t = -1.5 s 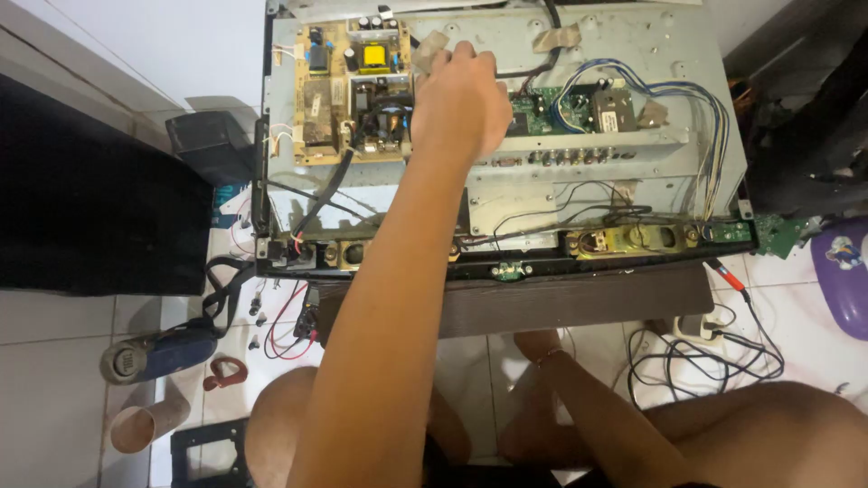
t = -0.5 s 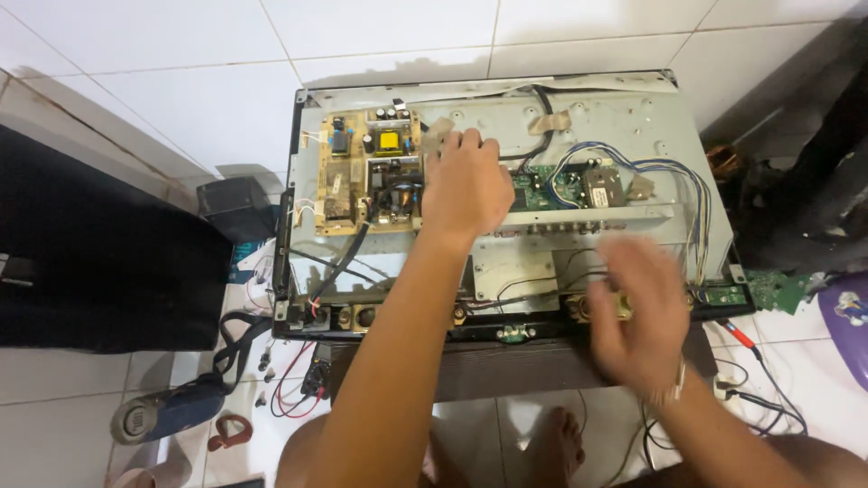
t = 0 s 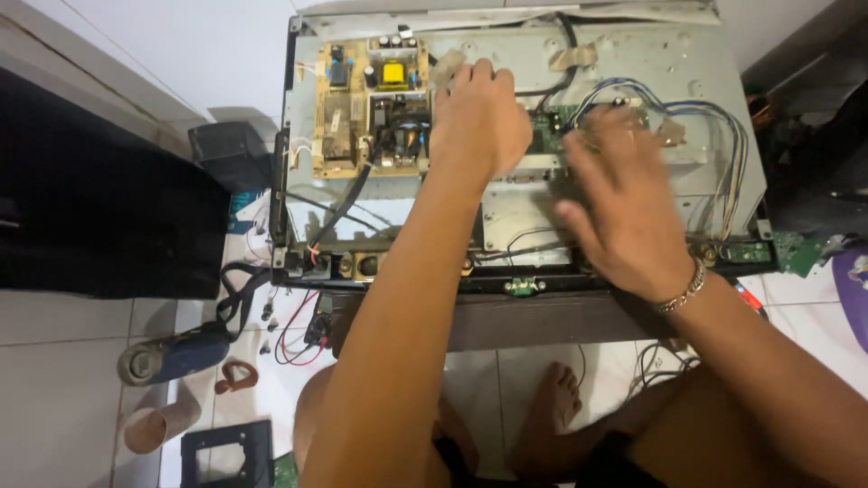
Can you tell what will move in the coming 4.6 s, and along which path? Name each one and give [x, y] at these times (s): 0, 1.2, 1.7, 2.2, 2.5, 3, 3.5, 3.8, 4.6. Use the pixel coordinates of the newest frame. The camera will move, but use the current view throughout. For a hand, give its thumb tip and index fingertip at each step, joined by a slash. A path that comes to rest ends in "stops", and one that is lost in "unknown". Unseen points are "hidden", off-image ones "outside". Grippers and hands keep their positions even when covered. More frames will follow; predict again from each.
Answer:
long screwdriver with brown handle: hidden hidden hidden hidden hidden [673, 243] [790, 231] outside outside
left hand: [516, 108]/[505, 86] [530, 101]/[505, 63] [520, 115]/[505, 83] [510, 110]/[503, 106] [528, 90]/[524, 88] [752, 108]/[734, 81] [626, 146]/[627, 94] [576, 157]/[574, 106] [450, 117]/[503, 76]
right hand: [556, 207]/[571, 137] [547, 201]/[561, 117] outside [652, 307]/[655, 296] [637, 313]/[631, 302] [660, 275]/[674, 265] [774, 286]/[791, 261] outside unknown

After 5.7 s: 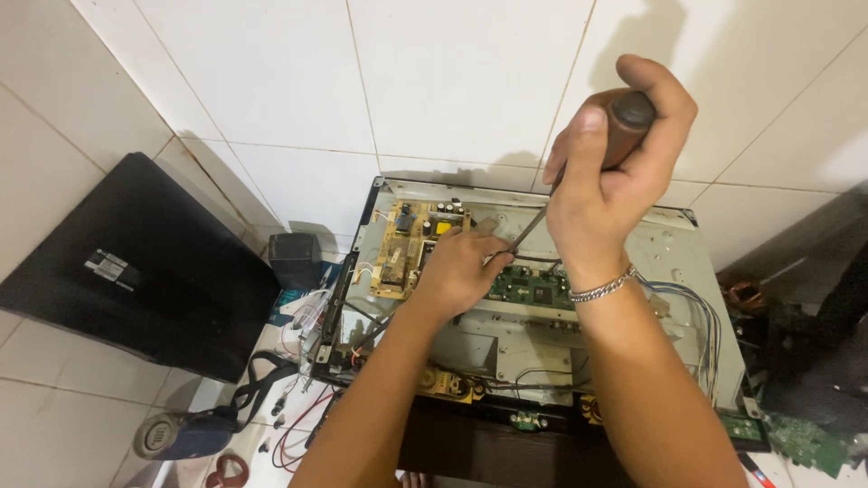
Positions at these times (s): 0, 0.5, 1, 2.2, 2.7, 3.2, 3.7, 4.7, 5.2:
long screwdriver with brown handle: [548, 207] [550, 200] [544, 175] [522, 166] [496, 151] [512, 152] [536, 168] [539, 160] [516, 163]
left hand: [509, 256]/[511, 250] [506, 253]/[507, 254] [496, 258]/[499, 260] [501, 220]/[512, 194] [502, 218]/[497, 212] [509, 225]/[506, 227] [491, 263]/[487, 255] [511, 237]/[515, 203] [510, 222]/[494, 218]
right hand: [601, 109]/[622, 69] [602, 108]/[621, 66] [602, 67]/[574, 61] [610, 22]/[541, 54] [482, 174]/[476, 171] [497, 185]/[483, 175] [518, 193]/[502, 169] [535, 141]/[529, 136] [536, 86]/[549, 49]

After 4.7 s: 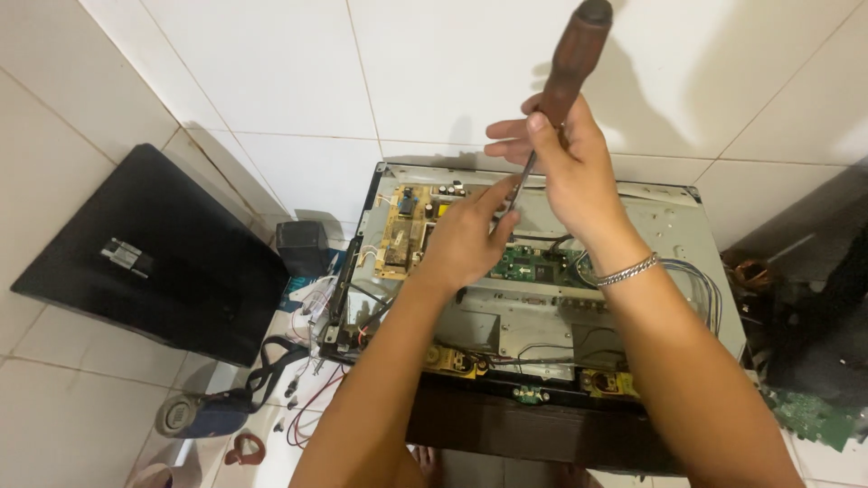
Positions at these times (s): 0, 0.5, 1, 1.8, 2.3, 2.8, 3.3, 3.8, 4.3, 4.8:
long screwdriver with brown handle: [538, 138] [515, 141] [526, 144] [507, 138] [506, 137] [531, 142] [543, 134] [617, 107] [625, 102] [646, 99]
left hand: [513, 217]/[516, 183] [512, 202]/[496, 199] [511, 204]/[517, 187] [507, 207]/[500, 208] [508, 212]/[498, 212] [495, 249]/[487, 244] [493, 248]/[482, 247] [501, 249]/[483, 236] [493, 245]/[484, 230] [492, 246]/[494, 202]
right hand: [533, 118]/[527, 114] [532, 61]/[544, 24] [586, 48]/[521, 81] [487, 158]/[476, 150] [498, 172]/[485, 174] [506, 168]/[490, 154] [516, 162]/[494, 147] [575, 135]/[551, 115] [582, 122]/[557, 110] [598, 118]/[569, 112]

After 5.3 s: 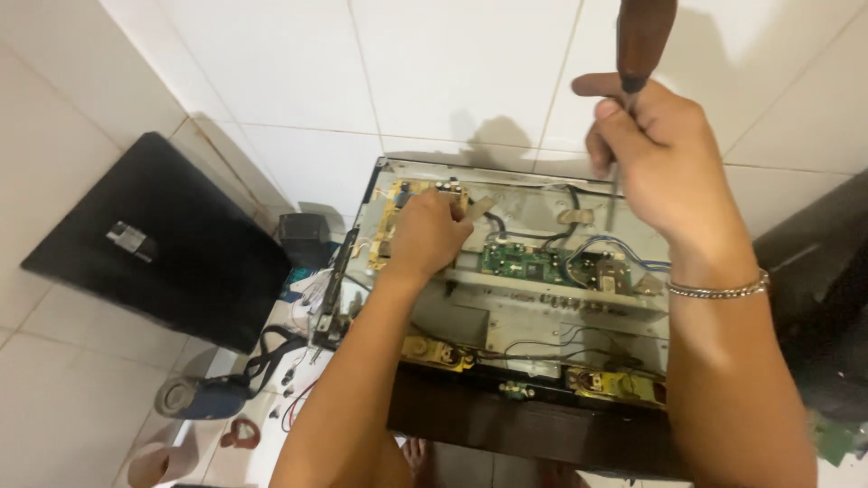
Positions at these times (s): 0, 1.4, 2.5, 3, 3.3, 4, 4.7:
long screwdriver with brown handle: [632, 84] [508, 192] [781, 280] [738, 263] [735, 261] [710, 246] [710, 246]
left hand: [479, 216]/[457, 234] [487, 220]/[482, 213] [473, 238]/[472, 228] [456, 257]/[453, 240] [454, 256]/[449, 242] [478, 253]/[475, 245] [554, 297]/[525, 261]
right hand: [603, 108]/[575, 100] [500, 216]/[529, 222] [763, 307]/[762, 298] [716, 297]/[714, 278] [714, 290]/[712, 281] [671, 220]/[670, 206] [547, 254]/[559, 247]

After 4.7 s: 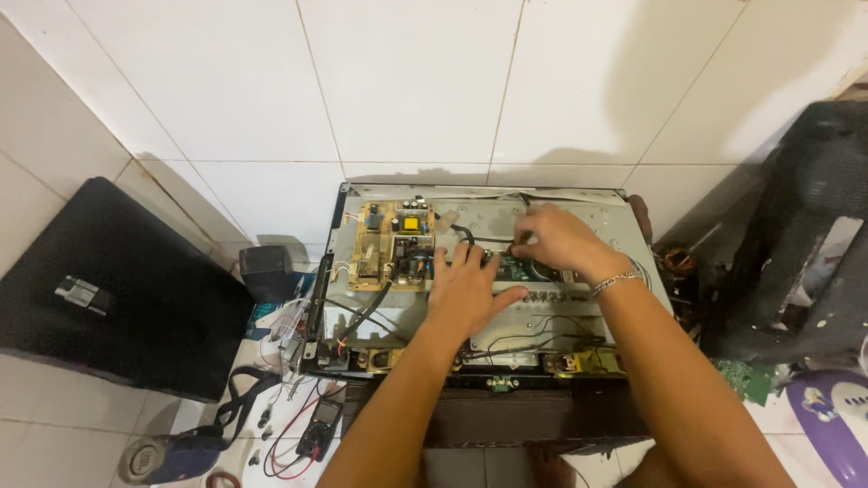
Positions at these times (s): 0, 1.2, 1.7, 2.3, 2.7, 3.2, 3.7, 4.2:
black sleeved cable with tape: [528, 217] [533, 213] [507, 195] [503, 240] [494, 232] [526, 215] stops
left hand: [526, 289]/[495, 262] [525, 288]/[498, 264] [525, 293]/[496, 266] [447, 259]/[443, 247] [477, 273]/[465, 261] [497, 297]/[471, 270] stops
right hand: [513, 253]/[523, 246] [529, 231]/[535, 232] [497, 209]/[505, 212] [493, 246]/[509, 241] [488, 242]/[489, 237] [467, 246]/[474, 245] stops

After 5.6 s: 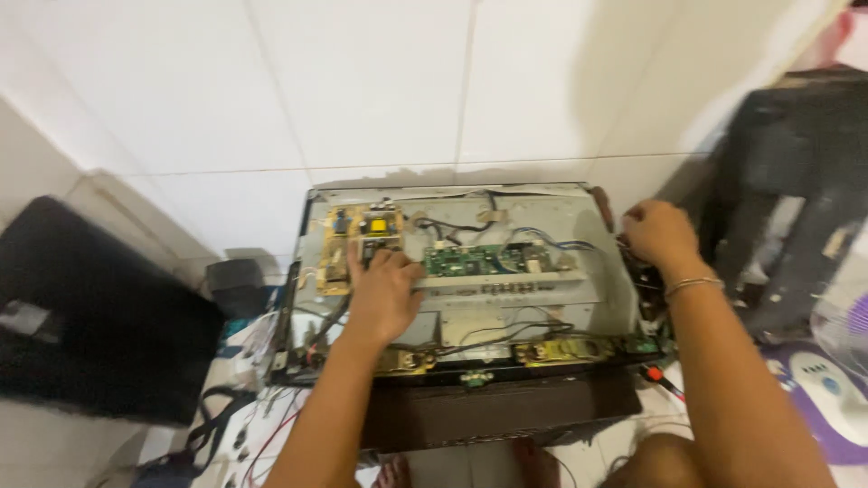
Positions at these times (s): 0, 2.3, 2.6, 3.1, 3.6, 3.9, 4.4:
long screwdriver with brown handle: [608, 220] [649, 170] [609, 150] [600, 144] [608, 146] [602, 135] [593, 126]
right hand: [625, 219]/[629, 217] [671, 166]/[664, 163] [675, 98]/[660, 109] [661, 83]/[645, 108] [673, 87]/[655, 111] [671, 74]/[649, 97] [674, 36]/[607, 80]

